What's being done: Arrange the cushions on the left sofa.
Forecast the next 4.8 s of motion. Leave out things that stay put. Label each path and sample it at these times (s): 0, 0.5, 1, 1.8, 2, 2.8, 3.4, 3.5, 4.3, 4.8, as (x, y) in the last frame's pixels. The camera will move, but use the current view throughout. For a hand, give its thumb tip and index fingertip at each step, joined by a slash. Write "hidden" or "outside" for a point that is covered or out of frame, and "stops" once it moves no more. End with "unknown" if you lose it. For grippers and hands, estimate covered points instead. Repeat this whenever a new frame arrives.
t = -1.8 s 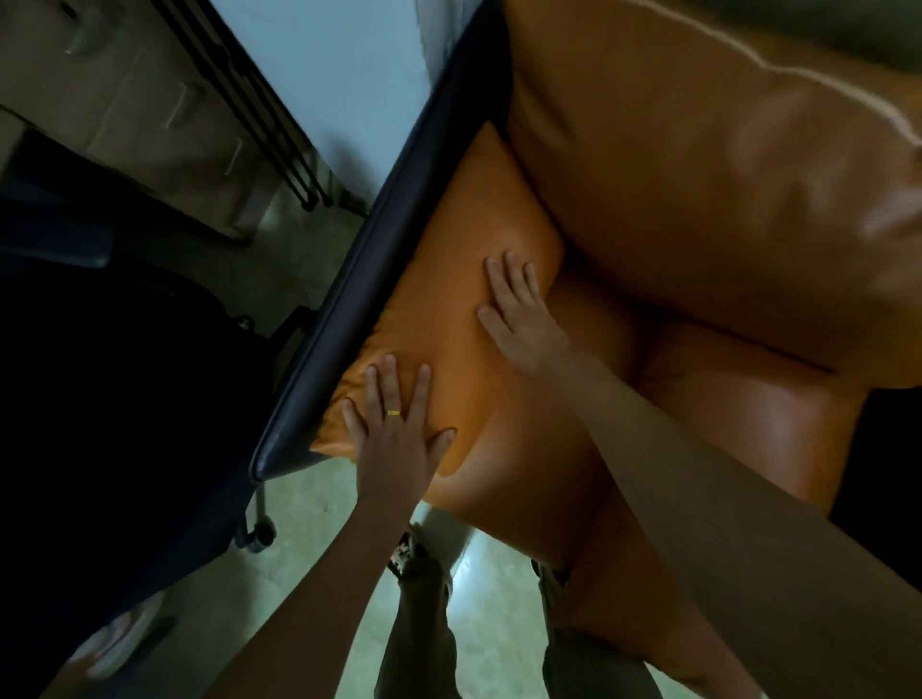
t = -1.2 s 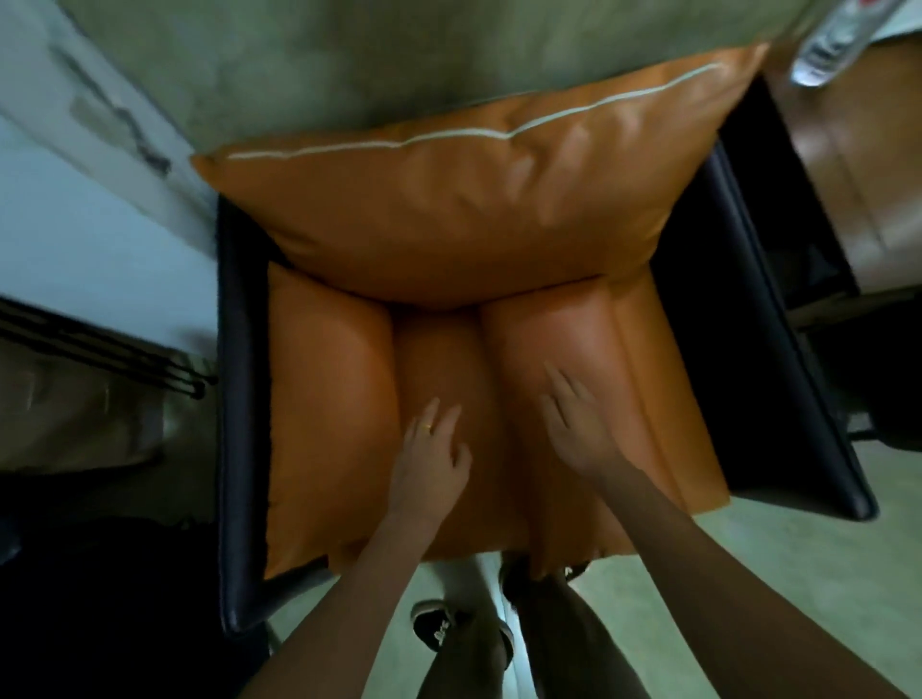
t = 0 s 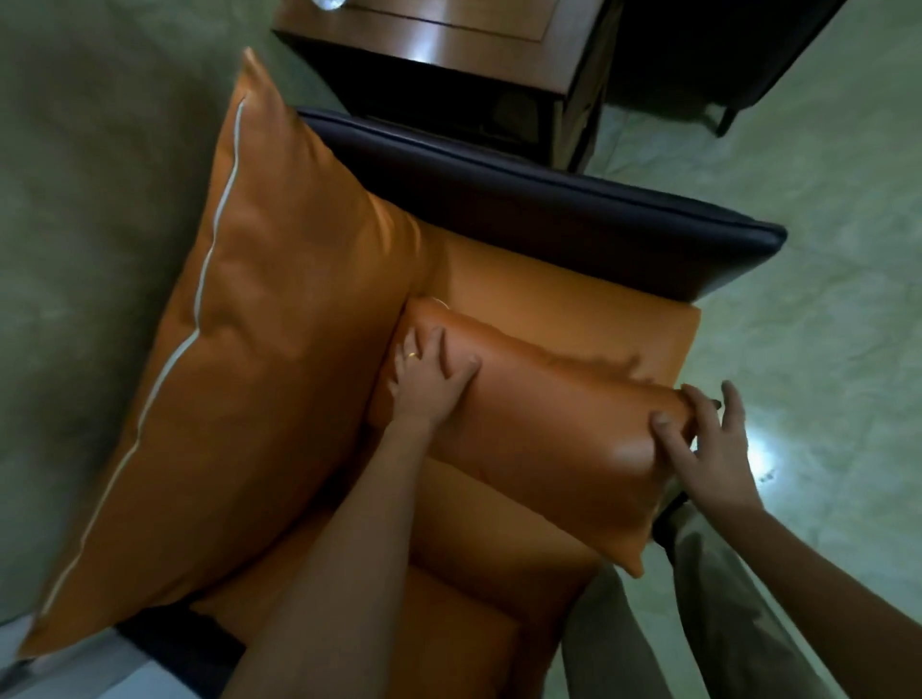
small orange leather cushion: (536, 428) (530, 422) (532, 414) (571, 299) (577, 300) (542, 288) stops
left hand: (474, 356)/(437, 326) (468, 329)/(430, 293) (462, 318)/(421, 279) (475, 249)/(417, 179) (485, 247)/(426, 179) (452, 238)/(392, 194) (457, 236)/(403, 194) (455, 238)/(395, 200) (492, 263)/(469, 205) (512, 282)/(480, 216)
right hand: (660, 414)/(681, 389) (664, 401)/(694, 373) (666, 391)/(690, 364) (721, 305)/(747, 265) (720, 312)/(751, 278) (647, 306)/(682, 287) (650, 300)/(700, 281) (647, 300)/(702, 282) (605, 316)/(658, 256) (655, 295)/(746, 266)

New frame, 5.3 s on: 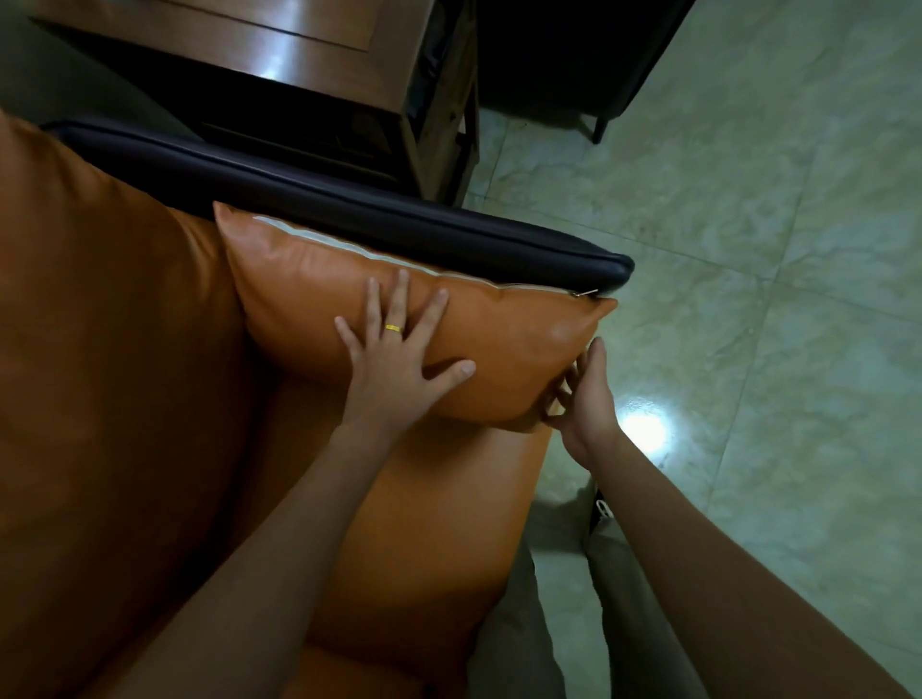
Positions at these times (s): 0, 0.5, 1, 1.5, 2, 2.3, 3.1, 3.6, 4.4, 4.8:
small orange leather cushion: (411, 320) (372, 311) stops
large orange cushion with white zipper: (101, 389) (101, 389) (101, 389) (101, 389) (110, 442) (106, 442) (87, 429) (90, 427) (33, 468) (39, 459)
left hand: (470, 363)/(440, 292) (470, 347)/(434, 282) (408, 375)/(371, 323) (55, 501)/outside outside outside outside outside outside (113, 561)/(40, 547)
right hand: (601, 337)/(566, 336) (539, 298)/(505, 313) (489, 329)/(521, 262) (30, 461)/outside outside (71, 107)/(128, 104) outside outside (103, 359)/(37, 311) (201, 462)/(131, 501)

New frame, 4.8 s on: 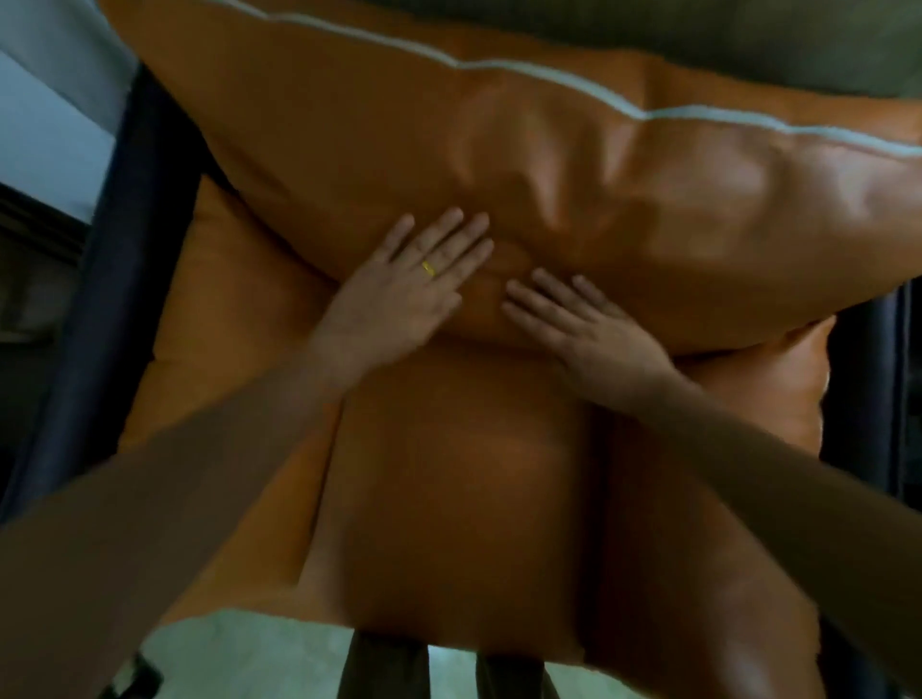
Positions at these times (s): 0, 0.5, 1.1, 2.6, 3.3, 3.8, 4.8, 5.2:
large orange cushion with white zipper: (533, 180) (544, 194) (544, 181) (515, 201) stops
left hand: (458, 294)/(486, 236) (382, 331)/(375, 338) (457, 280)/(373, 269) (175, 557)/(107, 474) (349, 519)/(344, 467) (787, 692)/(727, 568) (378, 636)/(371, 578) (390, 636)/(371, 561)
right hand: (553, 351)/(514, 295) (608, 376)/(576, 368) (663, 321)/(632, 323) (159, 414)/(161, 353) (474, 507)/(483, 465) (724, 488)/(708, 430) (476, 679)/(505, 612) (459, 645)/(490, 591)

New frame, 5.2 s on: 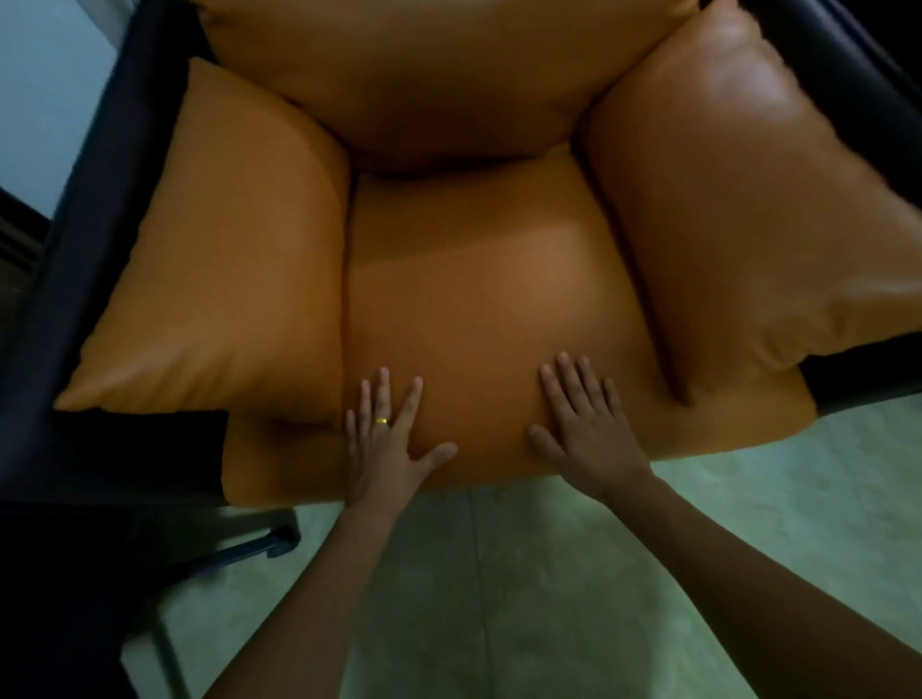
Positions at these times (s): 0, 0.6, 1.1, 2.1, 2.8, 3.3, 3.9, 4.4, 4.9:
left hand: (456, 440)/(413, 375) (452, 444)/(416, 389) (441, 434)/(410, 391) (315, 461)/(272, 431) (435, 465)/(415, 424) (619, 427)/(606, 382) (627, 423)/(617, 381) (620, 432)/(617, 387) (685, 698)/(647, 598)
right hand: (535, 423)/(548, 364) (534, 422)/(550, 370) (533, 418)/(548, 371) (380, 463)/(401, 403) (490, 466)/(483, 430) (770, 412)/(814, 400) (768, 408)/(813, 395) (706, 442)/(760, 416) outside

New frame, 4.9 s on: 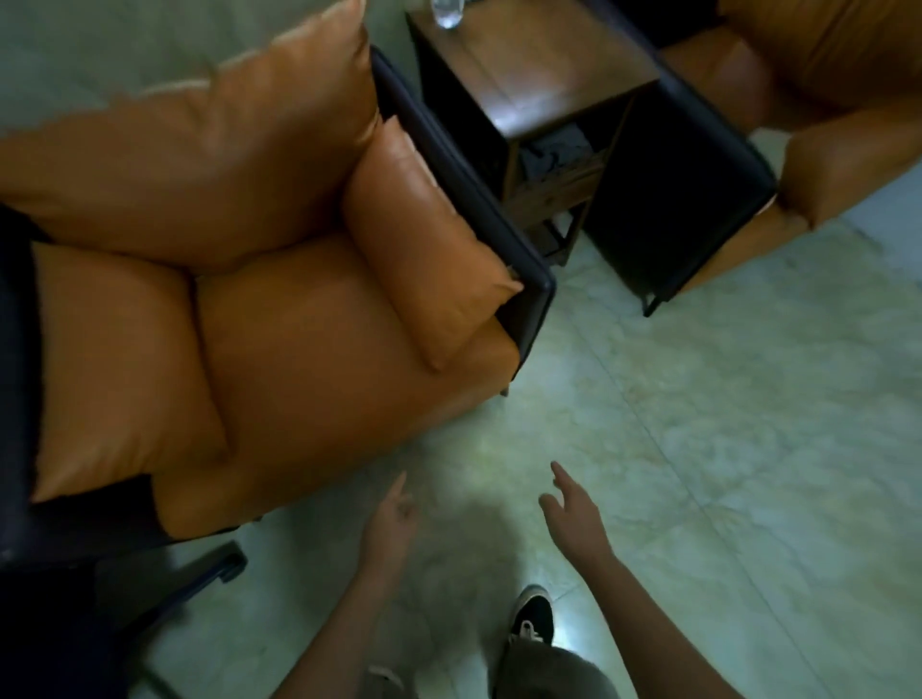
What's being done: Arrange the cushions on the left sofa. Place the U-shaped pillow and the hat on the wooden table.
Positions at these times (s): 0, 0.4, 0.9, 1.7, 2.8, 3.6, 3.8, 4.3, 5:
left hand: (414, 510)/(401, 477) (542, 556)/(528, 531) (621, 434)/(603, 417) (876, 134)/(882, 127) outside outside outside outside outside
right hand: (545, 498)/(553, 465) (770, 595)/(745, 554) outside outside outside outside outside outside outside

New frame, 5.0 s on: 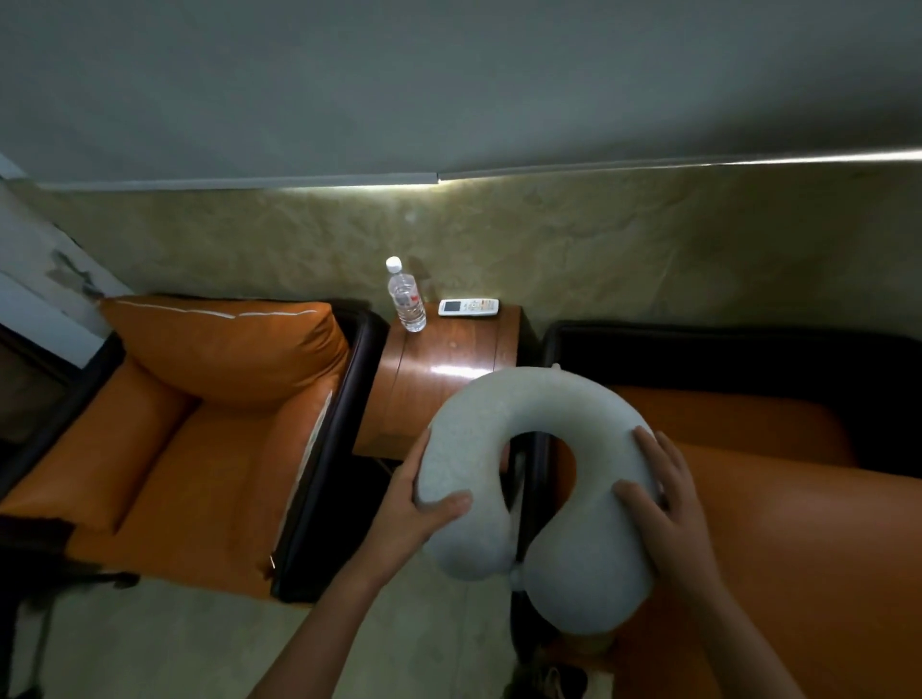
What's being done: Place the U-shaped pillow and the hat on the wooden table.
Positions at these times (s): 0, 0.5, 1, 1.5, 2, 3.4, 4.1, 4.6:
light gray U-shaped neck pillow: (540, 490) (440, 426) (435, 395) (435, 397) (437, 389) (428, 377) stops
left hand: (472, 497)/(435, 427) (378, 424)/(356, 382) (381, 395)/(364, 359) (400, 383)/(380, 345) (400, 372)/(382, 337) (443, 499)/(450, 484) (512, 628)/(507, 577) (518, 630)/(513, 577)
right hand: (621, 488)/(637, 429) (468, 406)/(492, 365) (454, 384)/(466, 352) (438, 387)/(477, 355) (444, 377)/(482, 350) (514, 561)/(539, 533) (572, 624)/(604, 603) (573, 621)/(605, 588)

